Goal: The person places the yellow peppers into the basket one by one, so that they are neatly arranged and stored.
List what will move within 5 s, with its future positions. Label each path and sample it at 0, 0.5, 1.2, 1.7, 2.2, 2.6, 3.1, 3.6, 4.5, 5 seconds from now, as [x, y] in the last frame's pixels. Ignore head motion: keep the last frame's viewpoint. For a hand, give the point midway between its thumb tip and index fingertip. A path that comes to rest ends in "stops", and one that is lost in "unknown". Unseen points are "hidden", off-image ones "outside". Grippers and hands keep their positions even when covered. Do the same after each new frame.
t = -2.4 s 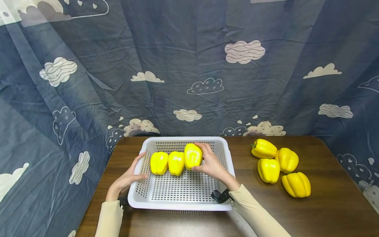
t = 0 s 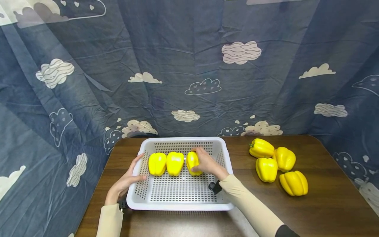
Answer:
right hand: [197, 158] [195, 157] [201, 150] [210, 150] [217, 151] [221, 151] [231, 154] [245, 158] [264, 163] [269, 165]

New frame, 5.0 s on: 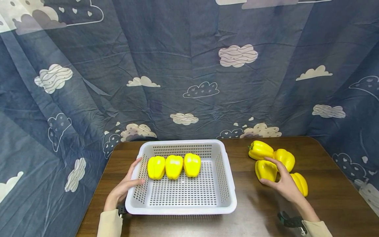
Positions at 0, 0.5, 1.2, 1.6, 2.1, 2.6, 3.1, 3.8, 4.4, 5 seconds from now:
yellow bell pepper: [266, 171] [266, 171] [264, 172] [262, 173] [261, 173] [257, 168] [250, 166] [232, 165] [210, 170] [193, 175]
right hand: [268, 167] [269, 167] [267, 170] [266, 172] [265, 171] [263, 167] [255, 165] [238, 164] [215, 170] [198, 175]

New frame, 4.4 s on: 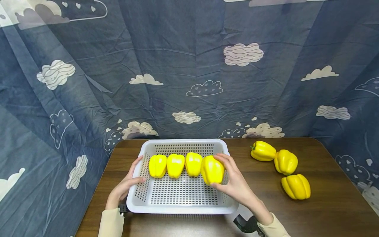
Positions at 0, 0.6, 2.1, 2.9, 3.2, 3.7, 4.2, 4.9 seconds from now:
yellow bell pepper: [213, 170] [195, 175] [162, 187] [156, 190] [156, 190] [153, 193] stops
right hand: [217, 170] [200, 174] [166, 185] [160, 188] [160, 188] [160, 189] [163, 186] [175, 180]

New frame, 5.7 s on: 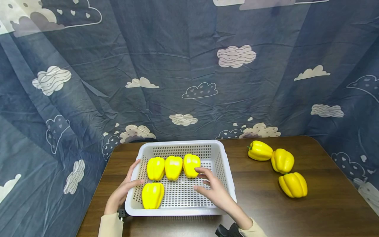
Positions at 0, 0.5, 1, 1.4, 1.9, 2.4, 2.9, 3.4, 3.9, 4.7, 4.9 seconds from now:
right hand: [199, 176] [214, 175] [232, 173] [249, 172] [269, 176] [285, 176] [295, 177] [297, 180] [296, 183] [296, 185] [293, 186]

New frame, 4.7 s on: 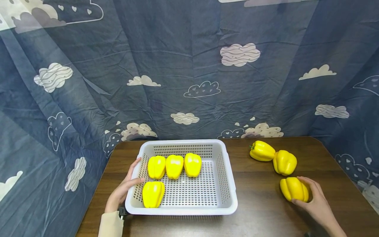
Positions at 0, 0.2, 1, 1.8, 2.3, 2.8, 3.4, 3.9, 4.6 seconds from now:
yellow bell pepper: [294, 190] [292, 192] [268, 178] [242, 176] [226, 177] [207, 181] [193, 184] [181, 186] [173, 190]
right hand: [298, 186] [295, 187] [275, 176] [247, 173] [232, 174] [213, 178] [199, 182] [186, 184] [179, 187]

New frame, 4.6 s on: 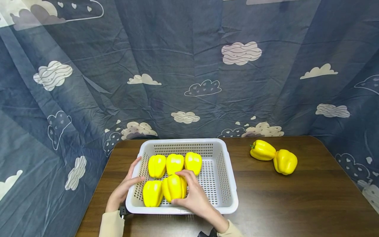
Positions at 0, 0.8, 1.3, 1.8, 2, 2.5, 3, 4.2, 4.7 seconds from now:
right hand: [179, 187] [178, 189] [179, 191] [179, 190] [181, 188] [191, 182] [210, 174] [253, 169] [269, 170]

